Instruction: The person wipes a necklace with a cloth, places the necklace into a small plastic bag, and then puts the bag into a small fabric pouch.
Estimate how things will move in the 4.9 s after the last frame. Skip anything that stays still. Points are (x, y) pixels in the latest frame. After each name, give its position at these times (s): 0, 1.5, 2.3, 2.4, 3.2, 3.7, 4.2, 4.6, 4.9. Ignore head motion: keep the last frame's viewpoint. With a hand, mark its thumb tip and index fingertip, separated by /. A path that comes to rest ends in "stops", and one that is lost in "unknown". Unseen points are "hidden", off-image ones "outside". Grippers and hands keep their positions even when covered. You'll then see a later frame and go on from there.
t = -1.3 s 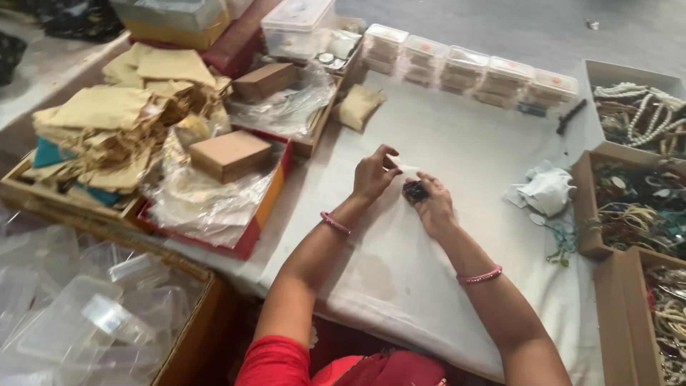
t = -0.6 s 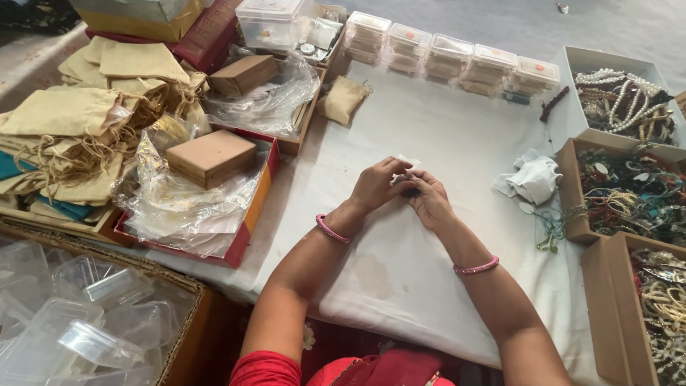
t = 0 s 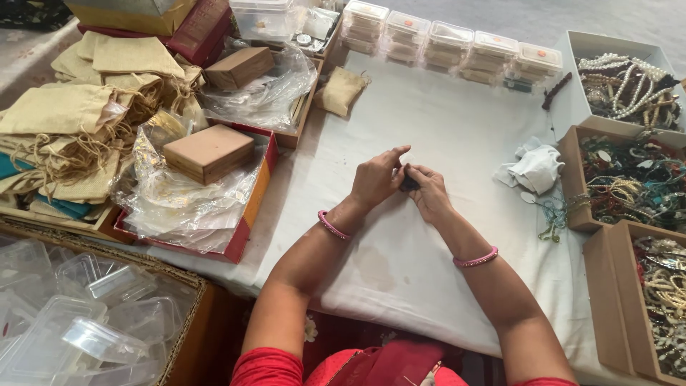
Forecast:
dark beaded necklace: (409, 182) (432, 167) (415, 174) (414, 176) (404, 176) (404, 169) (401, 173) (395, 166) (392, 160)
left hand: (403, 169)/(407, 146) (417, 184)/(403, 158) (422, 191)/(416, 162) (424, 189)/(416, 155) (416, 177)/(409, 141) (418, 176)/(399, 132) (411, 175)/(399, 133) (409, 171)/(388, 127) (410, 171)/(374, 127)
right hand: (411, 165)/(402, 168) (437, 160)/(434, 152) (406, 180)/(408, 165) (404, 181)/(404, 166) (403, 175)/(403, 168) (415, 159)/(414, 150) (409, 171)/(404, 163) (405, 182)/(405, 175) (401, 177)/(399, 163)

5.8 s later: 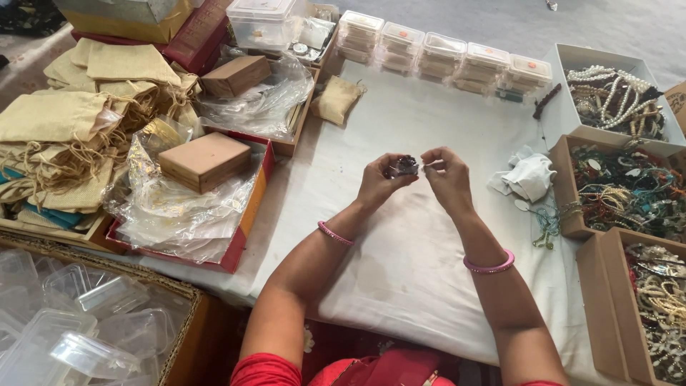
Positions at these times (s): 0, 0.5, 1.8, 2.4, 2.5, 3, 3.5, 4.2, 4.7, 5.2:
dark beaded necklace: (405, 166) (395, 170) hidden (411, 167) (409, 171) (407, 171) (410, 173) (410, 182) (413, 181) (416, 176)
small clear plastic bag: (405, 167) (396, 171) (390, 171) (410, 163) (409, 167) (403, 166) (411, 169) (412, 177) (415, 176) (417, 171)
beige drawstring fabric pouch: (47, 116) (47, 116) (47, 116) (47, 116) (47, 116) (47, 116) (47, 116) (47, 116) (5, 118) (145, 24)
left hand: (416, 177)/(410, 160) (407, 180)/(411, 159) (403, 180)/(388, 151) (404, 178)/(394, 143) (404, 179)/(391, 143) (389, 184)/(390, 148) (190, 75)/(187, 56) (140, 101)/(119, 73) (72, 88)/(63, 101) (191, 21)/(171, 12)
right hand: (427, 167)/(423, 158) (413, 172)/(408, 166) (416, 163)/(413, 154) (403, 168)/(407, 157) (398, 173)/(407, 160) (397, 170)/(410, 156) (404, 170)/(412, 160) (404, 178)/(408, 169) stops

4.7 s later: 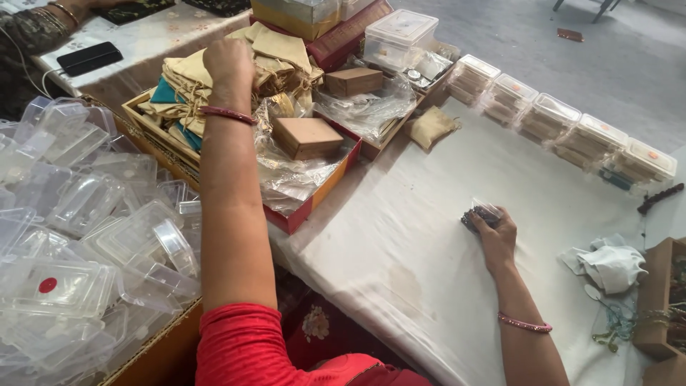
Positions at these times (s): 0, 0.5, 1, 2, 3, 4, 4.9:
dark beaded necklace: (479, 219) (484, 215) (489, 204) (467, 202) hidden (459, 193) hidden
small clear plastic bag: (482, 214) (486, 210) (497, 205) (470, 202) hidden hidden hidden
beige drawstring fabric pouch: (199, 66) (315, 23) (448, 170) stops
left hand: (240, 60)/(231, 68) (342, 31)/(331, 21) (460, 200)/(458, 194) (458, 206)/(473, 194) (462, 209)/(476, 194) (453, 194)/(466, 187) (456, 190)/(471, 182)
right hand: (473, 213)/(480, 208) (475, 210)/(483, 205) (493, 203)/(514, 195) (462, 218)/(462, 207) (464, 205)/(468, 202) (455, 206)/(455, 199) (443, 214)/(459, 186)

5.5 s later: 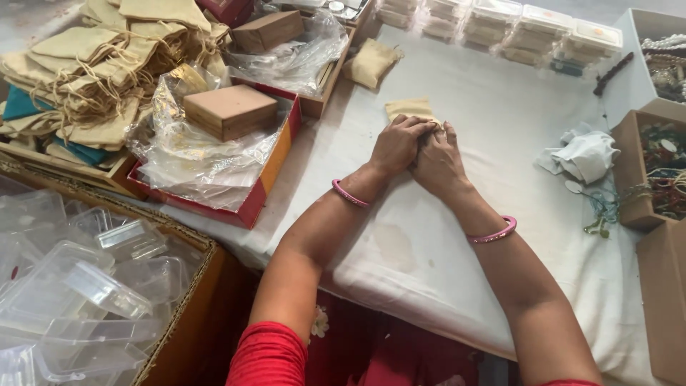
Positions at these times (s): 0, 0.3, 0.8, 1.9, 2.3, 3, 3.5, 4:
left hand: (418, 135)/(433, 123) (415, 139)/(432, 128) (405, 134)/(412, 121) (396, 137)/(394, 130) (398, 135)/(404, 129) (406, 136)/(404, 125) (402, 139)/(406, 118) (400, 134)/(400, 123)
right hand: (412, 157)/(419, 128) (407, 159)/(409, 131) (412, 151)/(413, 141) (448, 139)/(446, 137) (430, 142)/(424, 133) (429, 137)/(421, 126) (429, 146)/(419, 125) (429, 144)/(422, 128)

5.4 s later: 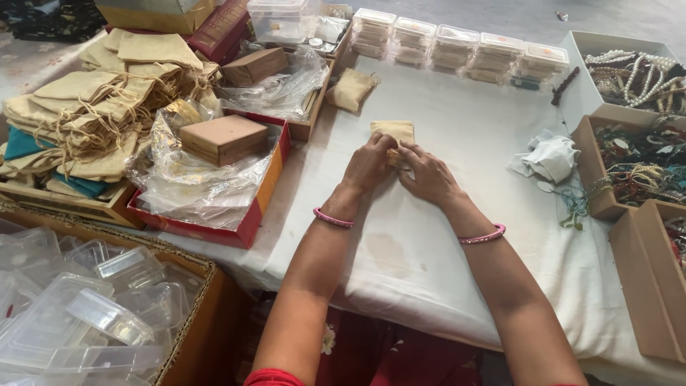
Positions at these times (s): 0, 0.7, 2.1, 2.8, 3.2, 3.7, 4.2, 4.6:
beige drawstring fabric pouch: (393, 139) (393, 141) (399, 164) (398, 166) (398, 169) (409, 174) (407, 160) (394, 156)
clear plastic box with red sticker: (107, 317) (107, 317) (107, 317) (107, 317) (107, 317) (107, 317) (107, 317) (217, 248)
left hand: (395, 159)/(393, 144) (391, 159)/(390, 145) (387, 151)/(390, 140) (398, 159)/(390, 152) (400, 159)/(394, 154) (410, 159)/(399, 142) (399, 182)/(388, 143) (190, 242)/(186, 184)
right hand: (400, 172)/(399, 146) (415, 162)/(404, 150) (406, 158)/(402, 150) (411, 156)/(410, 153) (411, 157)/(408, 153) (408, 164)/(407, 165) (410, 148)/(409, 150) (399, 146)/(398, 145)

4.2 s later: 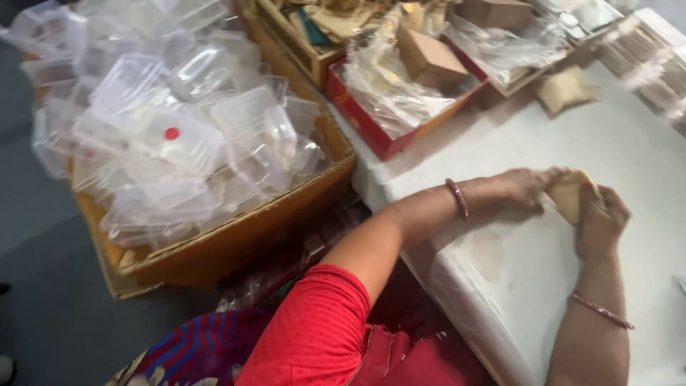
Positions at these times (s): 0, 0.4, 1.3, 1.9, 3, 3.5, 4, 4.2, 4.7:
beige drawstring fabric pouch: (572, 194) (562, 181) (617, 198) (619, 193) (593, 180) (595, 192) (581, 198) (588, 192) (576, 197)
clear plastic box with red sticker: (200, 71) (300, 92) (579, 151) (575, 200) (574, 197) (568, 202) (587, 204) (585, 204) (581, 201)
left hand: (544, 209)/(566, 165) (349, 123)/(375, 77) (557, 162)/(596, 125) (551, 211)/(578, 174) (553, 213)/(586, 149) (557, 209)/(561, 174) (553, 218)/(591, 164) (568, 203)/(579, 177) (559, 193)/(558, 189)
right hand: (588, 184)/(584, 186) (577, 175)/(575, 174) (641, 204)/(647, 203) (623, 211)/(623, 200) (593, 208)/(607, 190) (610, 209)/(611, 204) (606, 209)/(602, 200) (605, 210)/(606, 203) (571, 219)/(579, 212)

